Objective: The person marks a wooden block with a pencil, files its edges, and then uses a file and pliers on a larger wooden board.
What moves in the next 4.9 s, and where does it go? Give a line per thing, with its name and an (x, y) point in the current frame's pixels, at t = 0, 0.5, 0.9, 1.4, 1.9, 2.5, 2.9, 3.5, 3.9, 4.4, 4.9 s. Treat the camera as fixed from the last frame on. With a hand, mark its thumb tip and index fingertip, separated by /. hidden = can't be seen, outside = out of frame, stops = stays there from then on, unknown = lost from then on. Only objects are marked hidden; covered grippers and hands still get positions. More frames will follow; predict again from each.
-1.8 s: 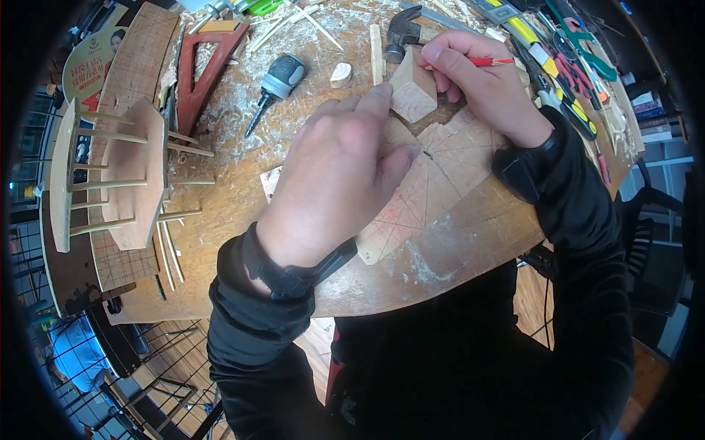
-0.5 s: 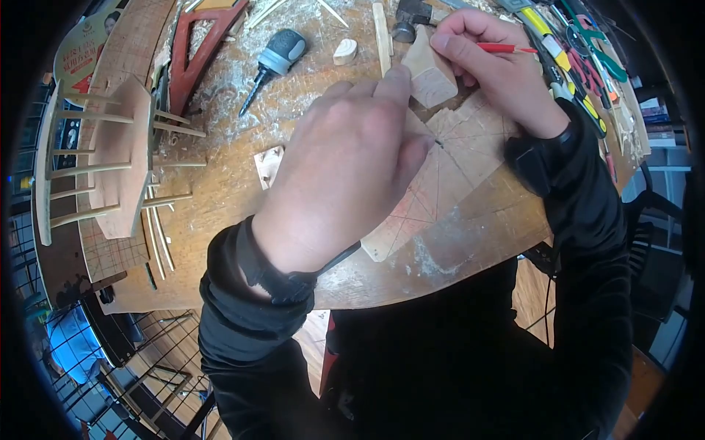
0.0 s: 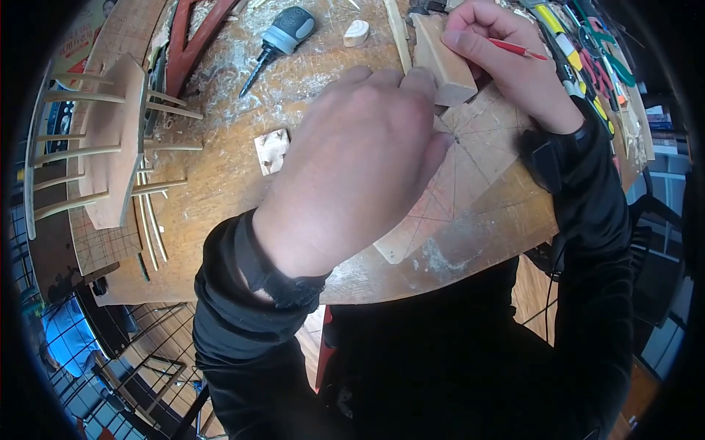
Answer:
red pencil: (507, 46) (504, 46) (504, 46) (503, 46) (496, 47) (489, 49) (489, 49) (473, 22) (494, 45) (487, 48) (485, 43)
left hand: (431, 134)/(416, 95) (430, 132)/(416, 101) (429, 132)/(416, 102) (434, 139)/(420, 82) (439, 137)/(426, 105) (444, 138)/(430, 94) (444, 138)/(428, 95) (438, 130)/(418, 101) (433, 106)/(403, 44) (462, 115)/(424, 17) (432, 101)/(397, 26)
right hand: (448, 37)/(453, 44) (446, 38)/(453, 46) (445, 37)/(453, 45) (446, 39)/(453, 45) (446, 33)/(440, 44) (446, 42)/(443, 47) (446, 42)/(443, 47) (470, 25)/(460, 24) (476, 41)/(476, 44) (475, 40)/(460, 42) (463, 50)/(454, 41)

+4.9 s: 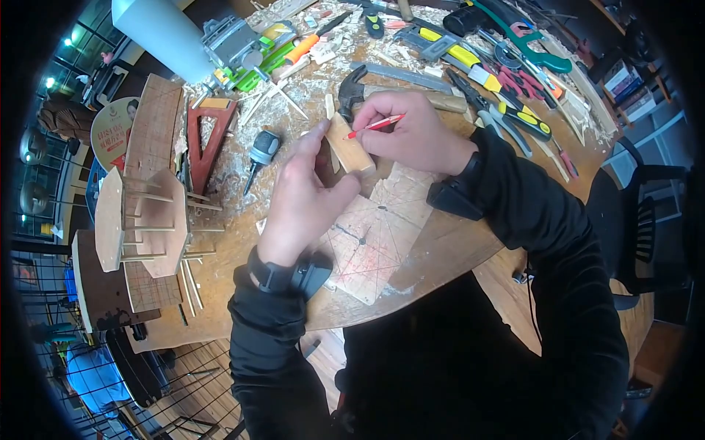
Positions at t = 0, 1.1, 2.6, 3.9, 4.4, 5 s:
left hand: (354, 180)/(326, 131) (361, 175)/(326, 133) (339, 178)/(319, 157) (339, 178)/(325, 154) stops
right hand: (363, 138)/(356, 134) (372, 114)/(344, 115) (356, 124)/(348, 130) (359, 133)/(355, 132) (363, 131)/(357, 133) (364, 127)/(360, 131)

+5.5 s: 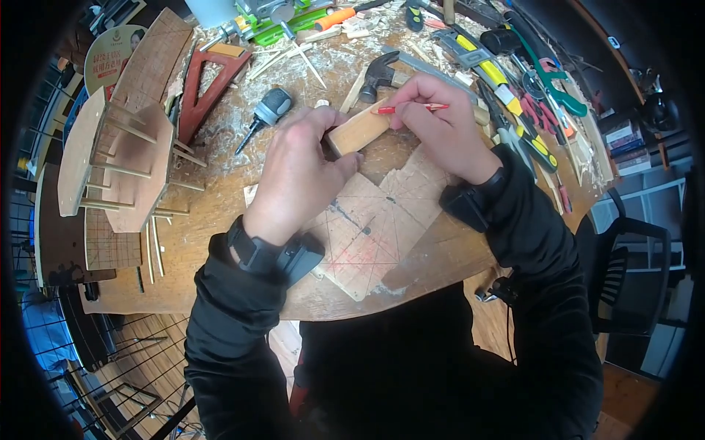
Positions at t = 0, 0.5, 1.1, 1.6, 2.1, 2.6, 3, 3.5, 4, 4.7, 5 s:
red pencil: (408, 108) (407, 106) (403, 125) (394, 133) (391, 133) (394, 127) (388, 122) (392, 123) (396, 119) stops
right hand: (397, 108)/(390, 110) (395, 107)/(388, 109) (389, 133)/(386, 128) (380, 143)/(382, 134) (377, 145)/(381, 135) (379, 139)/(383, 131) (377, 134)/(378, 124) (376, 132)/(377, 120) (380, 129)/(382, 119) (381, 126)/(382, 116) (382, 123)/(380, 116)

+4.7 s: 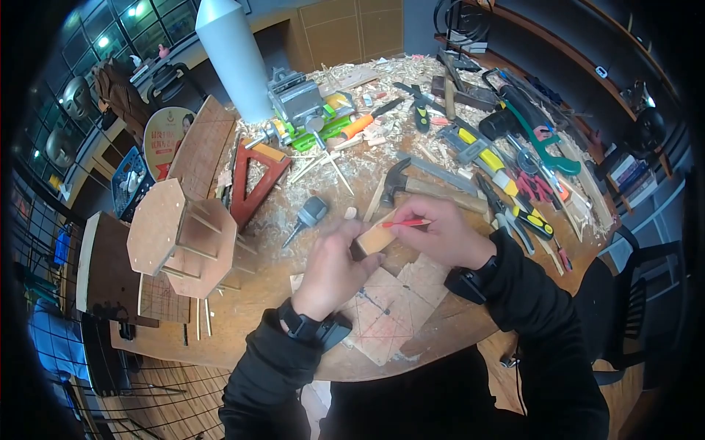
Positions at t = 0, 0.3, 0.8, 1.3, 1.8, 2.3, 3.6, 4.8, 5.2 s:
red pencil: (405, 222) (405, 222) (398, 197) (417, 198) hidden hidden hidden hidden hidden
right hand: (395, 232)/(396, 223) (396, 229)/(395, 222) (410, 213)/(397, 207) (408, 205)/(400, 196) (400, 215)/(396, 206) unknown

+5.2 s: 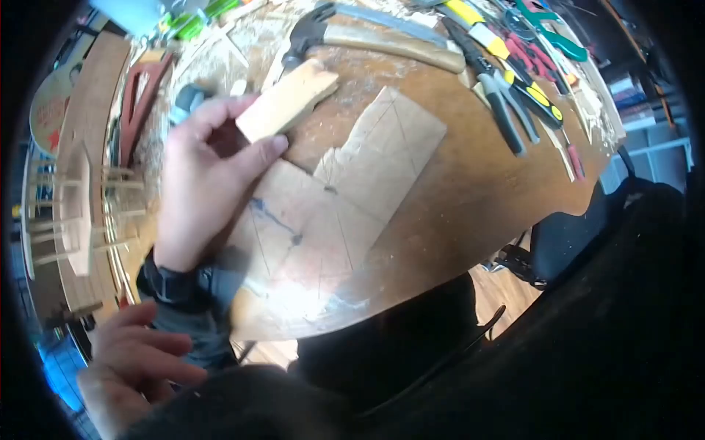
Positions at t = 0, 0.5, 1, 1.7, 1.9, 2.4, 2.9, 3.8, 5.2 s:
red pencil: hidden hidden hidden (270, 53) (274, 54) (301, 36) (301, 47) hidden (309, 46)
small wooden block: (286, 101) (282, 104) (278, 108) (273, 113) (270, 105) (297, 93) (278, 109) stops
long plywood board with grid lines: (83, 126) (83, 126) (83, 126) (83, 126) (83, 126) (83, 126) (83, 126) hidden (94, 254)
left hand: (279, 143)/(264, 108) (270, 142)/(264, 105) (245, 154)/(234, 124) (281, 136)/(266, 104) (289, 127)/(271, 101) (279, 73)/(234, 73) (398, 319)/(378, 281) (408, 394)/(405, 377) (67, 298)/(77, 288)

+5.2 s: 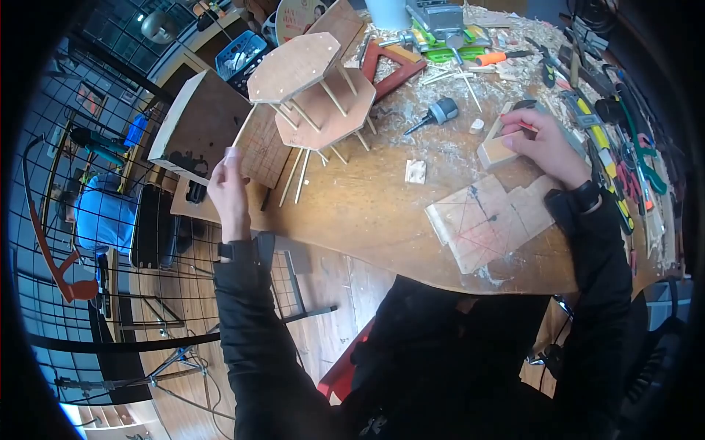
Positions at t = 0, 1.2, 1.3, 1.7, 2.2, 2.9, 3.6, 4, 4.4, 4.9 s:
long plywood board with grid lines: (262, 148) (262, 149) (261, 150) (262, 150) (322, 53) (334, 49) (304, 163) (348, 42) (343, 46) (341, 49)
left hand: (231, 152)/(240, 155) (263, 160)/(261, 146) (263, 159)/(261, 145) (263, 168)/(263, 153) (259, 174)/(262, 159) (261, 177)/(252, 145) (321, 176)/(304, 138) (290, 146)/(294, 141) (279, 145)/(282, 141) (293, 149)/(289, 135)

